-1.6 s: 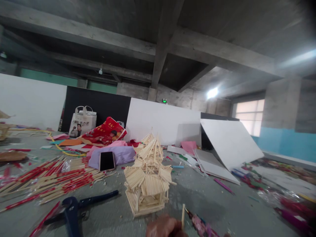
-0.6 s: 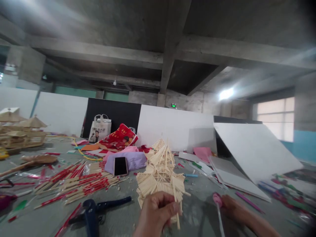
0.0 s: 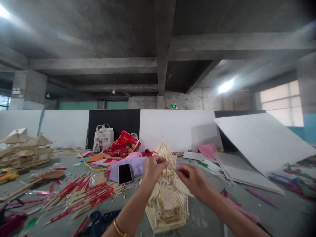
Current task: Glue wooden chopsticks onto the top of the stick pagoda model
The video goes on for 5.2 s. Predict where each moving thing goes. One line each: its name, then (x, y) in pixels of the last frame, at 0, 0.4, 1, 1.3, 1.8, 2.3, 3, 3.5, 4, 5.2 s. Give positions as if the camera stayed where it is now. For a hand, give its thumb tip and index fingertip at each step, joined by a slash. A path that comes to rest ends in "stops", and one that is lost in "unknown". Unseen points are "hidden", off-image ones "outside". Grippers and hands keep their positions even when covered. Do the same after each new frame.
short wooden chopstick piece: (171, 169) (167, 161) (168, 165) (167, 165) (168, 166) (168, 165) (168, 165) (168, 166) (168, 169) (167, 168)
right hand: (179, 171)/(178, 175) (174, 168)/(173, 172) (171, 167)/(171, 178) (171, 169)/(171, 178) (170, 168)/(170, 176) (170, 168)/(169, 175) (170, 168)/(168, 175) (170, 166)/(168, 174) (171, 172)/(169, 179) (171, 177)/(166, 180)

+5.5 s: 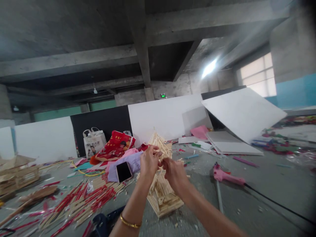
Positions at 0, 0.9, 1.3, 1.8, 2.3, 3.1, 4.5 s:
left hand: (160, 152)/(160, 149) (161, 153)/(160, 149) (160, 152)/(159, 147) (159, 154)/(160, 150) (161, 157)/(162, 154) stops
right hand: (166, 165)/(162, 168) (165, 162)/(165, 156) (164, 163)/(161, 150) (165, 144)/(164, 140) (162, 143)/(161, 141) (159, 140)/(158, 144) (158, 140)/(157, 144)

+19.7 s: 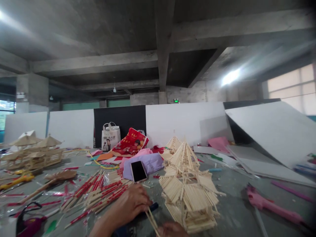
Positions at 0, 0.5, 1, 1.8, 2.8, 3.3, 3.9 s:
wooden chopstick: (153, 222) (153, 217) (153, 211) stops
wooden chopstick: hidden hidden (158, 184) (195, 203) (195, 201) stops
left hand: (151, 209)/(154, 209) (128, 182)/(128, 187) (160, 172)/(161, 177) (192, 180)/(193, 185) (191, 176)/(193, 182) stops

